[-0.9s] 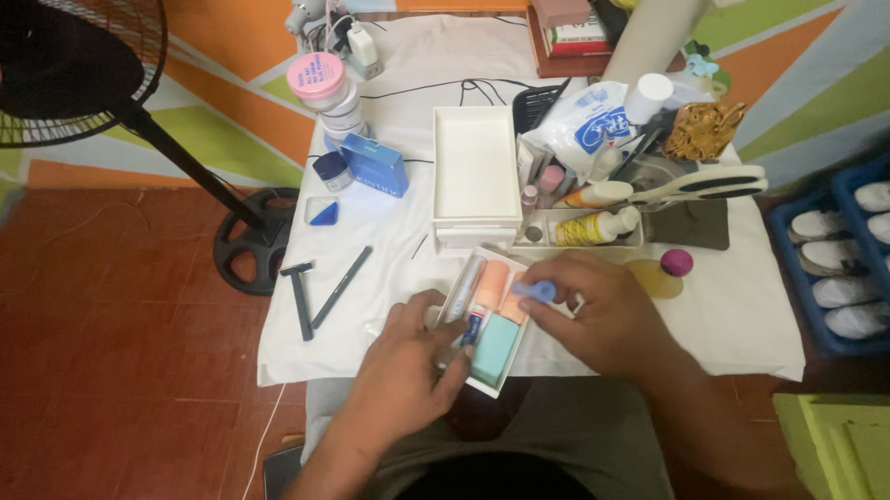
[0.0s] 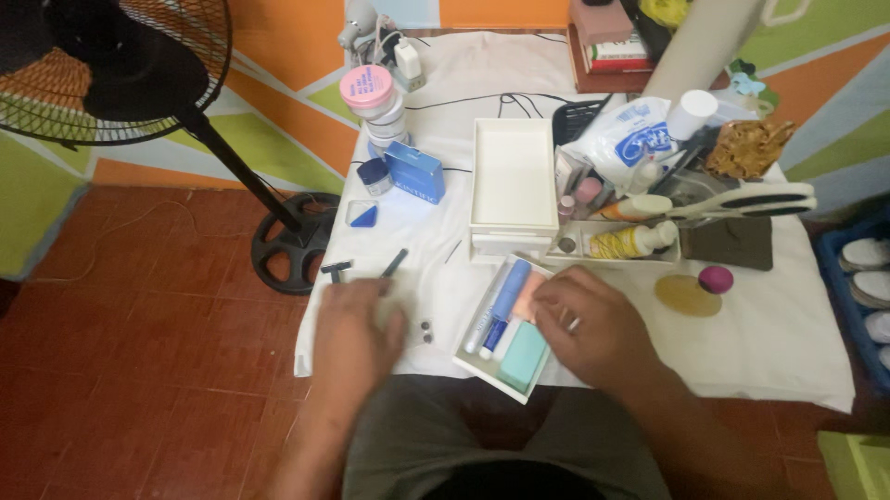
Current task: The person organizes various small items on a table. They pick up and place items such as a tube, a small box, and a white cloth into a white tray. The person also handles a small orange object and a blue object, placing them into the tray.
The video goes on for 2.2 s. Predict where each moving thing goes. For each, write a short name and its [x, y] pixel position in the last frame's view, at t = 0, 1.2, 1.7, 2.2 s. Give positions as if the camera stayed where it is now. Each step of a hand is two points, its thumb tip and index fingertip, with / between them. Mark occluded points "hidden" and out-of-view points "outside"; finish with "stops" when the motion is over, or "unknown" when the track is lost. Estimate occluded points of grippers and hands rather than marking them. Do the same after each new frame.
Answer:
black pen: [391, 268] [499, 290] [484, 301] [484, 301]
small white stick: [572, 324] [612, 330] [606, 331] [600, 329]
left hand: [398, 308]/[387, 284] [500, 309]/[487, 294] [411, 282]/[392, 269] [349, 289]/[331, 268]
right hand: [540, 310]/[539, 303] [577, 316]/[578, 312] [571, 319]/[574, 313] [567, 317]/[570, 314]

